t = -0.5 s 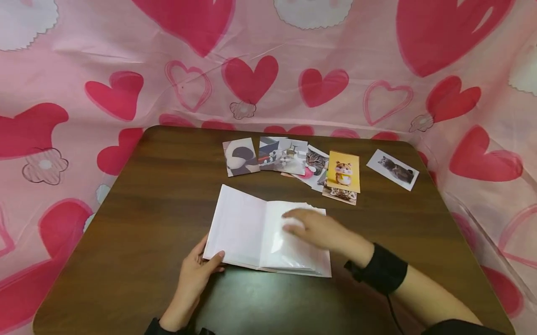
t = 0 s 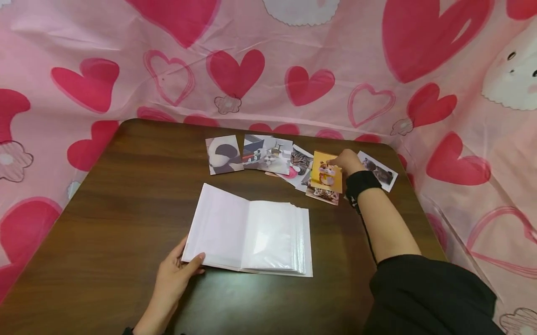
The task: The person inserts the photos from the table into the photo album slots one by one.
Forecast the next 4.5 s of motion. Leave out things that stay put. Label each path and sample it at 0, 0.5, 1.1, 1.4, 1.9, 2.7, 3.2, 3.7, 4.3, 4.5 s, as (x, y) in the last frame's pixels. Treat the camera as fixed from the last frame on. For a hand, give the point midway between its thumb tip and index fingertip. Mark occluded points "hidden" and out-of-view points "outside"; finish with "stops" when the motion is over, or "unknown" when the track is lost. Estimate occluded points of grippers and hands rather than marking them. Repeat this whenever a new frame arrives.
yellow hamster photo: (327, 171) (328, 173) (333, 172) (333, 173) (332, 150) (271, 163) (260, 169) stops
left hand: (193, 246) (193, 248) (194, 248) (194, 248) (194, 246) (195, 242) (197, 242) (199, 241) (205, 240) (206, 235)
right hand: (330, 163) (332, 177) (343, 175) (345, 176) (335, 160) (280, 170) (268, 176) (270, 173) (272, 170) (270, 168)

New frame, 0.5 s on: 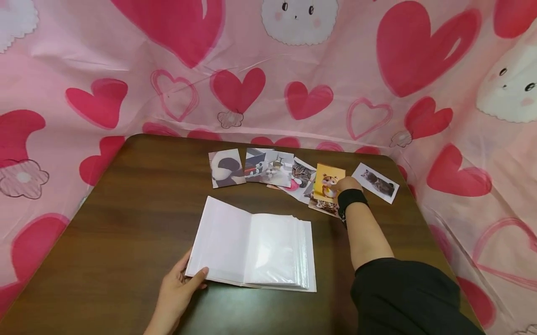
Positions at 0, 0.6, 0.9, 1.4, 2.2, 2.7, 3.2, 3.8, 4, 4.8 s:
yellow hamster photo: (329, 183) (334, 183) (334, 184) (332, 161) (272, 175) (262, 180) (262, 177) (263, 176) (261, 177) (259, 179)
left hand: (196, 261) (197, 260) (197, 260) (197, 258) (198, 254) (200, 254) (202, 253) (208, 252) (209, 247) (214, 246)
right hand: (333, 188) (344, 185) (346, 186) (335, 171) (281, 182) (270, 187) (272, 184) (274, 181) (272, 179) (269, 182)

